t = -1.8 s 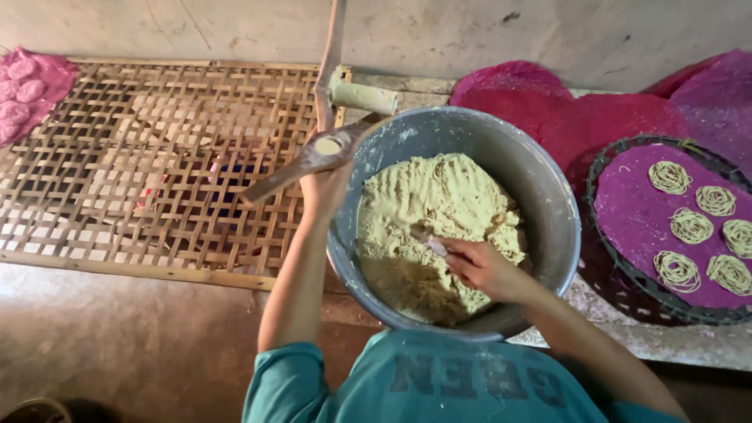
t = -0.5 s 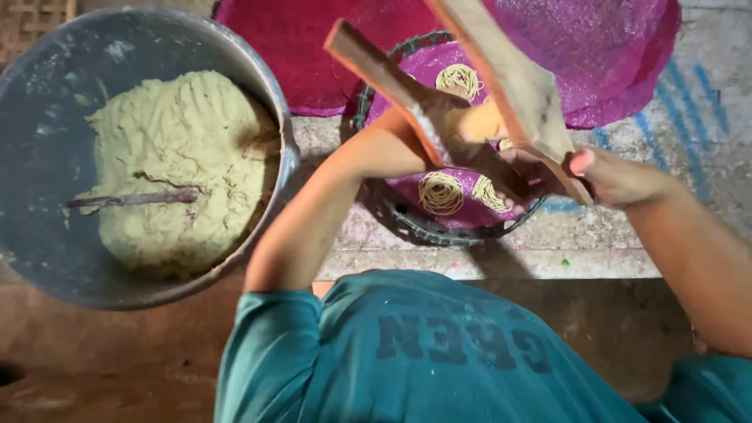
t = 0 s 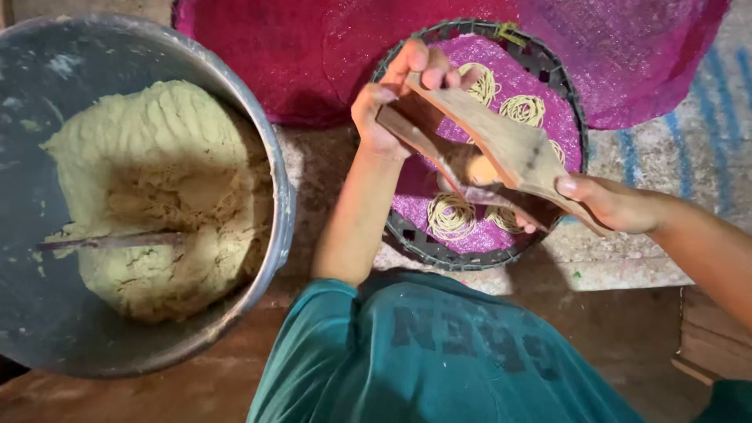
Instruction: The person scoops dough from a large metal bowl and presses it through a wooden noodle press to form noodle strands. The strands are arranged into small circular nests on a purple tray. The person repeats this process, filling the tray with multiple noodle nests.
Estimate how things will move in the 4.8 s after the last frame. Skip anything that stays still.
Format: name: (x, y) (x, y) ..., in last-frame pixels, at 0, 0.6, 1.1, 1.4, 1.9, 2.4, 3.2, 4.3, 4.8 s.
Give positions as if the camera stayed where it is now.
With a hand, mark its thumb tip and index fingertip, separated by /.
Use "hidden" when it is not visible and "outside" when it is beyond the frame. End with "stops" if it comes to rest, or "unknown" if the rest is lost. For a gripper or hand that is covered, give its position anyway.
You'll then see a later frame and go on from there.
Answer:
wooden press half with barrel and red nozzle: (461, 172) (434, 137) (443, 125) (427, 130) (468, 81) (540, 101) (571, 114) (442, 127) (455, 98)
wooden press half with plunger: (517, 153) (478, 119) (490, 104) (468, 109) (521, 76) (613, 101) (641, 134) (469, 104) (491, 70)
left hand: (388, 94)/(413, 73) (328, 35)/(364, 40) (343, 13)/(379, 15) (341, 72)/(384, 69) (401, 169)/(392, 131) (409, 163)/(422, 137) (415, 185)/(426, 159) (331, 41)/(363, 48) outside/(372, 5)
right hand: (559, 176)/(521, 208) (522, 151)/(510, 186) (533, 134)/(526, 168) (519, 139)/(500, 167) (561, 119)/(513, 136) (636, 168)/(557, 142) (661, 186)/(565, 161) (500, 120)/(513, 157) (530, 87)/(542, 131)

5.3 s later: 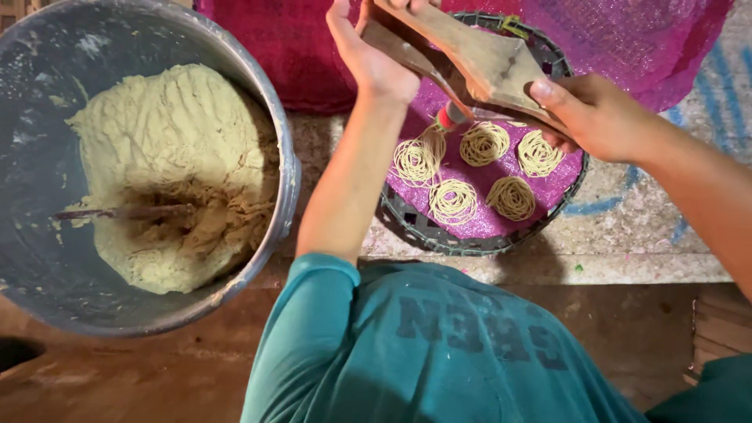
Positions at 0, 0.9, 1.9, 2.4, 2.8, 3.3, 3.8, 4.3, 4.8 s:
wooden press half with barrel and red nozzle: (461, 96) (549, 106) (590, 133) (332, 169) (103, 86) (25, 69) outside outside (12, 148)
wooden press half with plunger: (499, 68) (590, 98) (632, 131) (373, 99) outside (106, 21) (92, 243) (214, 260) (185, 168)
noodle nest: (416, 162) (412, 173) (368, 145) hidden hidden hidden hidden hidden hidden
left hand: outside (400, 172)/(420, 142) (357, 156)/(368, 128) (212, 60)/(225, 34) unknown
right hand: (543, 86)/(546, 124) (621, 140)/(552, 155) (650, 188)/(569, 183) (423, 109)/(404, 153) (162, 6)/(252, 58) (105, 55)/(179, 91) (31, 289)/(47, 218) (148, 293)/(159, 258) (116, 103)/(41, 72)

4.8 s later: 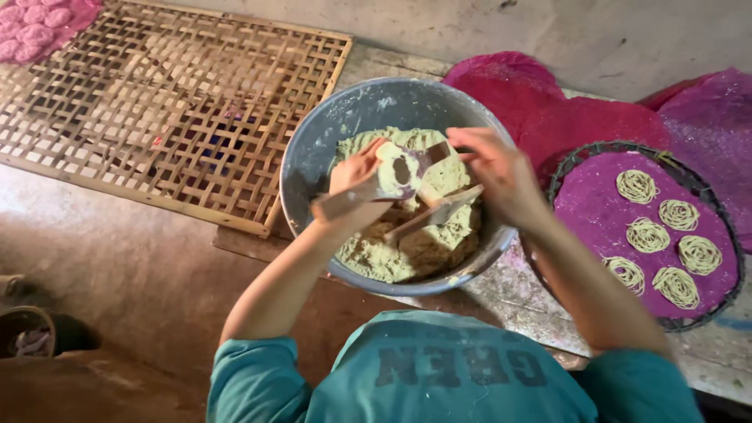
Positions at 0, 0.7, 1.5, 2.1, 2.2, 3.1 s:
wooden press half with barrel and red nozzle: (397, 172) (420, 177) (284, 145) (179, 126) (176, 148) (189, 137)
wooden press half with plunger: (437, 211) (437, 211) (437, 211) (437, 211) (437, 211) (533, 117)
thin dough scooping stick: (347, 224) (347, 224) (347, 224) (347, 224) (347, 224) (357, 212)
left hand: (399, 164)/(396, 158) (422, 164)/(412, 154) (320, 125)/(318, 122) (205, 130)/(209, 135) (202, 141)/(207, 146) (344, 222)/(357, 195)
right hand: (474, 161)/(452, 133) (465, 165)/(441, 153) (309, 151)/(313, 129) (384, 191)/(366, 181) (413, 190)/(396, 182) (541, 154)/(543, 144)

